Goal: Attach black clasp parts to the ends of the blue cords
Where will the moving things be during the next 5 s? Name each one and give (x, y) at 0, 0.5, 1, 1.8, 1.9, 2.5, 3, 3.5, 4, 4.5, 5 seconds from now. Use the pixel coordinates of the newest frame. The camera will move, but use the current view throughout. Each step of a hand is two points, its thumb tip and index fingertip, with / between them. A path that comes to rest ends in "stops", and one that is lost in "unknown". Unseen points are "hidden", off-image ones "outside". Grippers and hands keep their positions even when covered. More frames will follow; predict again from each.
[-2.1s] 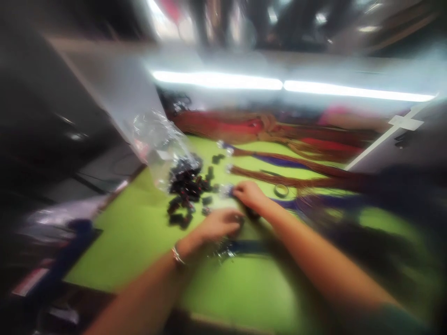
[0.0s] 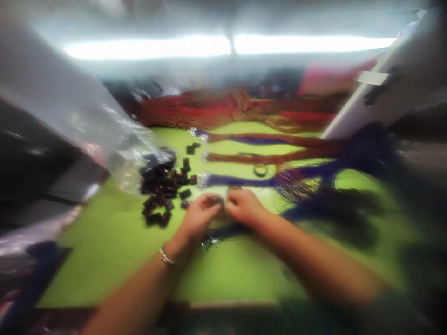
black plastic clasp: (220, 201) (216, 198) (216, 202) (216, 203) (215, 203) (217, 202) (219, 196) (224, 198) (227, 200) stops
thin brown cord: hidden hidden hidden (277, 158) (281, 155) (283, 167) (279, 187) (278, 187) (277, 194) stops
left hand: (223, 206)/(221, 197) (219, 203)/(218, 193) (219, 203)/(219, 196) (219, 203)/(219, 196) (219, 203)/(218, 196) (219, 204)/(218, 195) (221, 201)/(219, 191) (224, 201)/(223, 191) (228, 206)/(228, 195) (231, 208)/(231, 200) (230, 208)/(231, 200)
right hand: (229, 204)/(230, 209) (231, 178)/(228, 181) (236, 161)/(237, 163) (237, 148)/(236, 149) (242, 142)/(241, 146) (228, 170)/(225, 171) (233, 194)/(231, 197) (235, 196)/(234, 201) (235, 198)/(238, 205) (236, 205)/(238, 210) (235, 205)/(239, 209)

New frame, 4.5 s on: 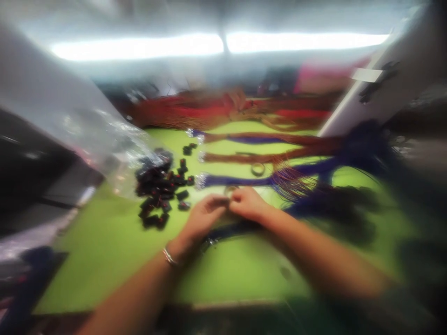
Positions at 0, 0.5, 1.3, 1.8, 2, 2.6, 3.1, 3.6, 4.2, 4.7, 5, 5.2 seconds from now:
black plastic clasp: (226, 203) (226, 203) (360, 193) hidden hidden hidden hidden hidden hidden hidden hidden hidden
black plastic clasp: hidden hidden hidden hidden hidden (188, 199) (197, 201) (206, 201) (208, 200) stops
thin dark blue cord: hidden hidden hidden hidden hidden (266, 227) (260, 221) (264, 215) stops
left hand: (228, 209)/(228, 200) (227, 209)/(228, 200) (232, 219)/(235, 210) (183, 192)/(184, 192) (189, 200)/(189, 198) (190, 195)/(190, 204) (199, 204)/(203, 201) (209, 209)/(211, 194) (209, 201)/(213, 192) (212, 205)/(214, 194) stops
right hand: (233, 206)/(236, 210) (232, 205)/(237, 209) (356, 193)/(354, 184) unknown

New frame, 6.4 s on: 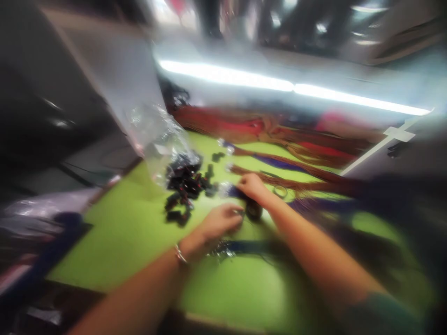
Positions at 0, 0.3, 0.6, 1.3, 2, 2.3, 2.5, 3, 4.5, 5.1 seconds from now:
thin blue cord: (278, 202) (284, 200) (294, 215) (292, 223) (291, 226) (294, 225) (294, 225) (295, 226) hidden hidden
right hand: (239, 187)/(239, 189) (245, 185)/(243, 187) (255, 210)/(252, 215) (253, 217)/(253, 223) (250, 222)/(251, 226) (252, 219)/(252, 224) (254, 218)/(253, 223) (254, 219)/(253, 223) (258, 173)/(258, 173) (269, 163)/(265, 165)

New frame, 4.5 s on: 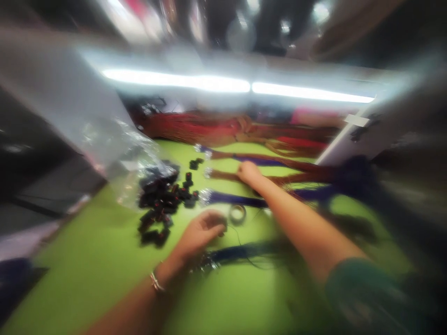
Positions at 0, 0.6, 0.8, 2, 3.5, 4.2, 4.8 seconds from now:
thin brown cord: hidden (288, 179) (290, 180) (287, 209) (279, 216) stops
right hand: (239, 174)/(239, 175) (247, 163)/(244, 165) (249, 161)/(247, 164) (243, 205)/(241, 209) (237, 221)/(239, 224) stops

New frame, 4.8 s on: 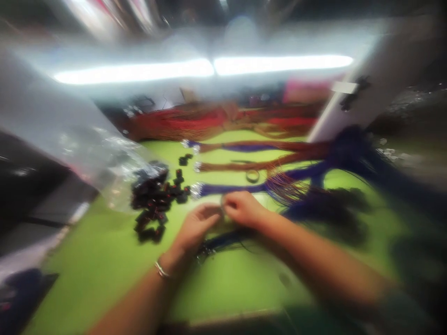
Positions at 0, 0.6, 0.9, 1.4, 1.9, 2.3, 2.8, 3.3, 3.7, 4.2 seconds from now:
black plastic clasp: (219, 213) (243, 185) (335, 173) hidden hidden hidden hidden hidden hidden hidden
black plastic clasp: hidden hidden hidden hidden hidden (188, 190) (184, 192) (193, 204) (189, 204) (204, 209)
thin dark blue cord: (248, 248) (262, 242) (265, 241) hidden hidden hidden hidden hidden hidden hidden
thin dark blue cord: hidden hidden hidden hidden hidden (271, 229) (268, 228) (264, 224) stops
left hand: (221, 217)/(220, 207) (225, 225)/(220, 197) (233, 235)/(237, 212) (202, 207)/(208, 200) (145, 191)/(148, 187) (185, 203)/(191, 196) (181, 199)/(178, 186) (191, 205)/(191, 196) (191, 205)/(194, 197) (204, 211)/(207, 202)
right hand: (229, 209)/(228, 214) (253, 183)/(248, 185) (335, 166)/(332, 169) (309, 182)/(307, 185) (218, 240)/(221, 242) (218, 238)/(219, 240) (216, 233)/(216, 236) (219, 214)/(219, 218) (216, 212)/(217, 217) (221, 212)/(221, 217)

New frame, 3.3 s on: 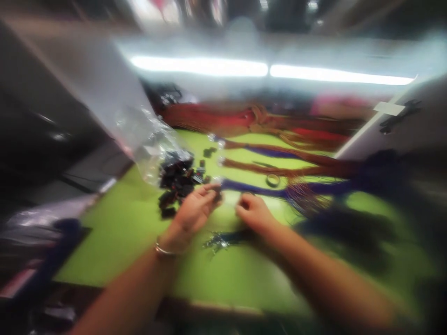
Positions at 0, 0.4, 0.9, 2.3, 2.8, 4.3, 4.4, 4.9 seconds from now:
black plastic clasp: (218, 193) (215, 192) (226, 200) (232, 203) (232, 204) (229, 207) (230, 204) (233, 208)
thin dark blue cord: (283, 227) (283, 226) (282, 225) (283, 226) (284, 227) (260, 238) (262, 238) (263, 241)
left hand: (216, 193)/(217, 186) (217, 193)/(219, 186) (226, 202)/(229, 194) (231, 205)/(233, 198) (232, 207)/(233, 200) (232, 205)/(233, 200) (232, 206)/(233, 200) (234, 208)/(236, 203)
right hand: (238, 208)/(238, 212) (237, 205)/(237, 210) (241, 206)/(240, 211) (238, 206)/(241, 212) (242, 208)/(243, 212) (230, 171)/(231, 175) (234, 167)/(234, 173) (237, 182)/(236, 184)

